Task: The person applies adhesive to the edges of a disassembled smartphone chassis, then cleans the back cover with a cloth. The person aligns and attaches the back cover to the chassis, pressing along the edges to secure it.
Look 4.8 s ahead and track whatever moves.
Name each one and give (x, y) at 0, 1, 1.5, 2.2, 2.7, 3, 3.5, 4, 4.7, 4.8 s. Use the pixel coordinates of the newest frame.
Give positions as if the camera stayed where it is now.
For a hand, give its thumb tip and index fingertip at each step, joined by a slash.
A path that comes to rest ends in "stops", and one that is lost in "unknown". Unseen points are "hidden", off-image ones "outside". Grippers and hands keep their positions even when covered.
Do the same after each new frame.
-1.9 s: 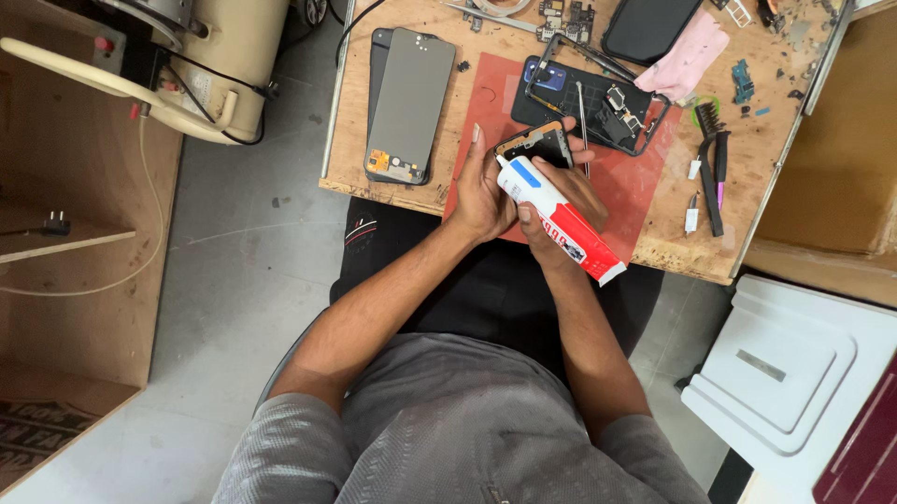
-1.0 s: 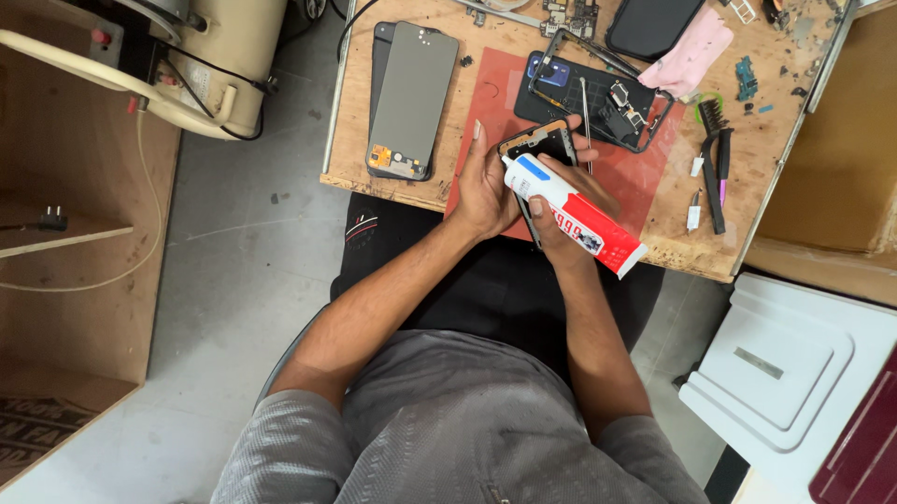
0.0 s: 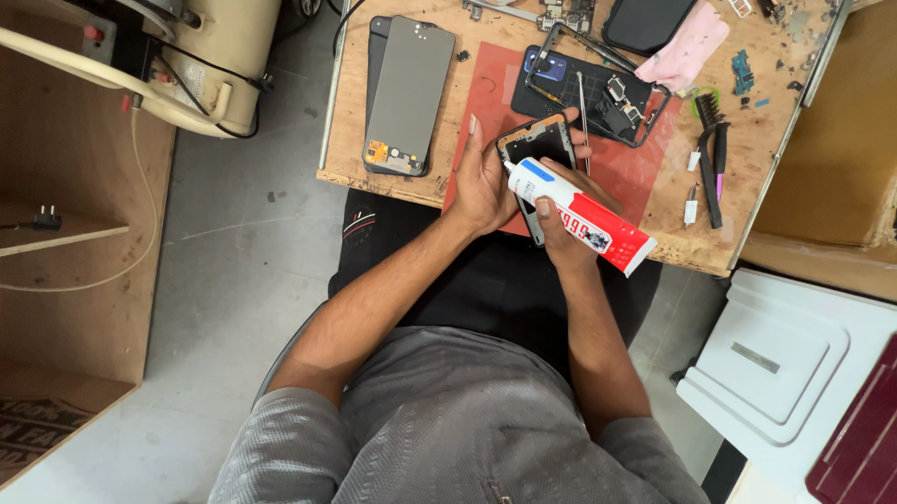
red and white adhesive tube: (579, 214) (585, 227) (588, 231) (590, 238) (592, 244) (594, 248) (597, 253) (598, 257) stops
left hand: (472, 118)/(558, 123) (475, 116)/(558, 123) (470, 113)/(570, 113) (474, 112)/(568, 118) (473, 114)/(570, 113) (473, 113)/(568, 114) (475, 111)/(565, 116) (474, 113)/(568, 109) stops
right hand: (536, 194)/(545, 161) (543, 207)/(552, 175) (547, 210)/(555, 179) (551, 218)/(558, 189) (553, 223)/(560, 193) (556, 228)/(564, 198) (559, 232)/(565, 205) (560, 236)/(566, 209) (566, 240)/(569, 218) (566, 240)/(569, 218)

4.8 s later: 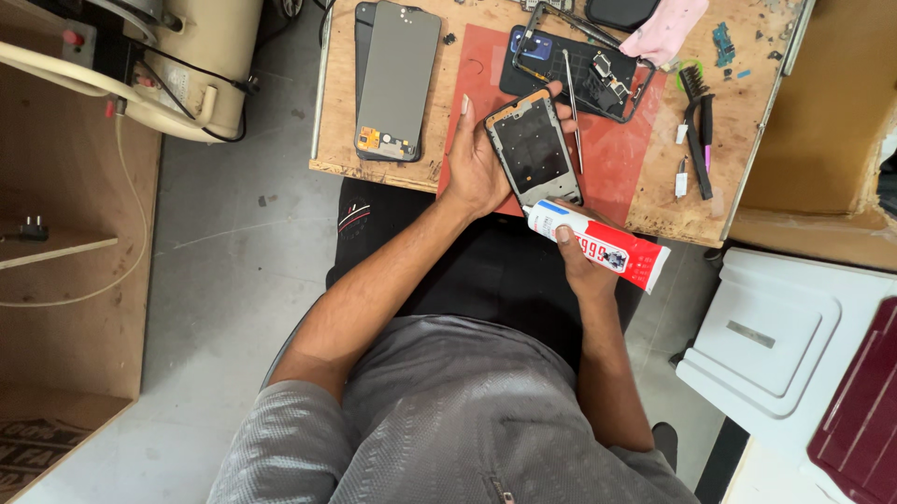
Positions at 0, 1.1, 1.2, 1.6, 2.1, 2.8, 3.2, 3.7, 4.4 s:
red and white adhesive tube: (596, 244) (603, 244) (603, 244) (606, 244) (608, 245) (608, 245) (608, 246) (607, 247) (674, 241)
right hand: (559, 224)/(561, 203) (566, 230)/(568, 214) (567, 230)/(568, 214) (569, 228)/(570, 217) (572, 231)/(573, 220) (572, 232)/(575, 219) (572, 232)/(575, 220) (570, 233)/(572, 220) (669, 233)/(634, 200)

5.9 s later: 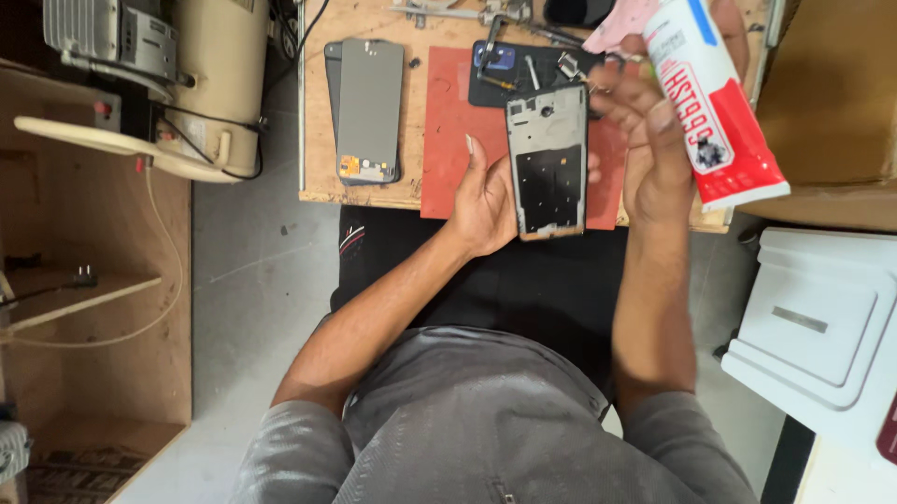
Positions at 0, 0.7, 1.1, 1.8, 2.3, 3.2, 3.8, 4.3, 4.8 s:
red and white adhesive tube: (709, 101) (707, 174) (584, 196) (533, 191) (533, 193) (532, 193) (533, 192) (541, 191) (544, 191)
smartphone chassis: (548, 162) (524, 163) (519, 164) (526, 164) stops
left hand: (465, 135)/(573, 136) (464, 136)/(537, 118) (467, 142)/(526, 130) (475, 152)/(512, 143) (477, 155)/(512, 148) (480, 156)/(513, 146) (478, 152)/(518, 141) stops
right hand: (650, 110)/(652, 39) (731, 187)/(675, 123) (543, 193)/(553, 141) (491, 182)/(514, 141) (487, 183)/(512, 143) (488, 183)/(511, 144) (492, 180)/(514, 141) (496, 180)/(522, 139) (500, 178)/(527, 135)

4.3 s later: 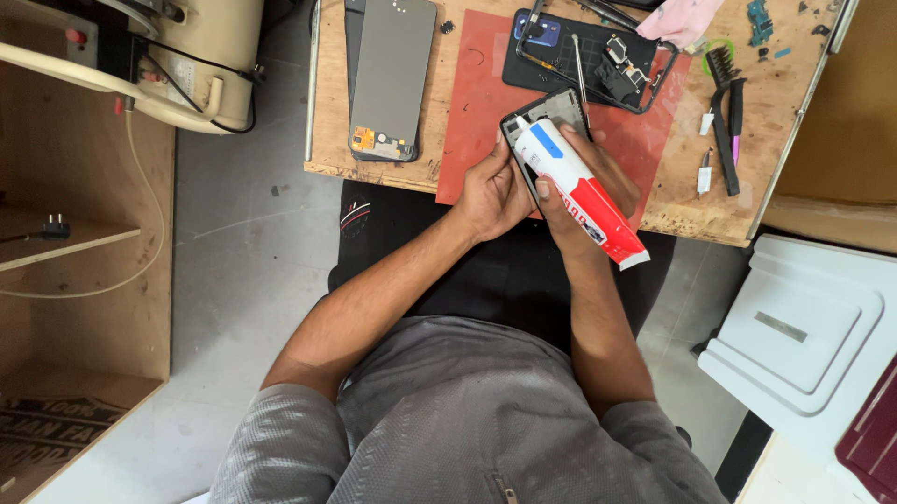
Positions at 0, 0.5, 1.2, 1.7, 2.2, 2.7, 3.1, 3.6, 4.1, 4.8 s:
red and white adhesive tube: (579, 193) (581, 193) (583, 193) (585, 192) (583, 194) (597, 192) (591, 193) (601, 192) stops
right hand: (533, 177)/(563, 131) (537, 175)/(569, 128) (540, 174)/(576, 127) (541, 176)/(575, 130) (541, 177)/(577, 127) (550, 170)/(583, 129) (547, 172)/(591, 124) (557, 170)/(597, 122) (562, 164)/(598, 124) (563, 162)/(600, 126)

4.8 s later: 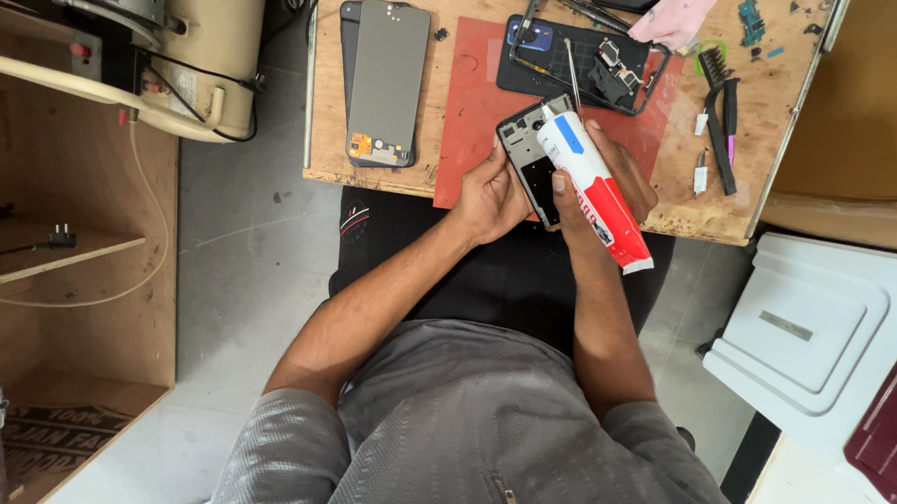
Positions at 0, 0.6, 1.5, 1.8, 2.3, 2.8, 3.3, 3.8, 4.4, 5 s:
red and white adhesive tube: (594, 190) (598, 190) (604, 190) (600, 190) (605, 190) (609, 190) (595, 197) (587, 196) (576, 197) (575, 197)
right hand: (554, 162)/(591, 126) (561, 164)/(596, 126) (563, 162)/(602, 123) (561, 165)/(596, 128) (566, 163)/(611, 122) (572, 160)/(608, 126) (556, 176)/(593, 129) (545, 179)/(566, 133) (530, 180)/(551, 138) (529, 181)/(551, 137)

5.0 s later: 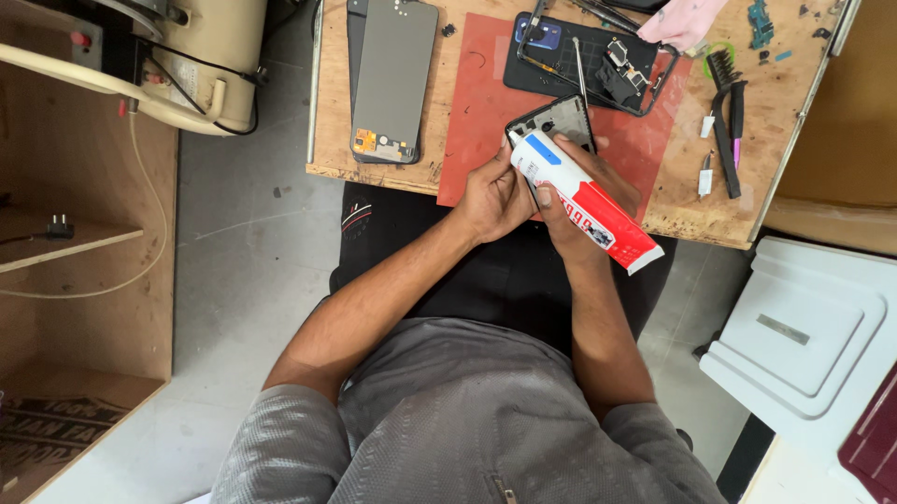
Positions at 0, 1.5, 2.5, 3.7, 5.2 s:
red and white adhesive tube: (583, 199) (588, 200) (596, 205) (601, 217) (601, 222)
left hand: (505, 140)/(551, 137) (506, 139)/(552, 136) (505, 135)/(571, 141) (503, 129)/(571, 119) (493, 124)/(565, 124)
right hand: (537, 182)/(560, 138) (541, 183)/(559, 142) (550, 186)/(567, 148) (558, 195)/(570, 166) (553, 206)/(573, 170)

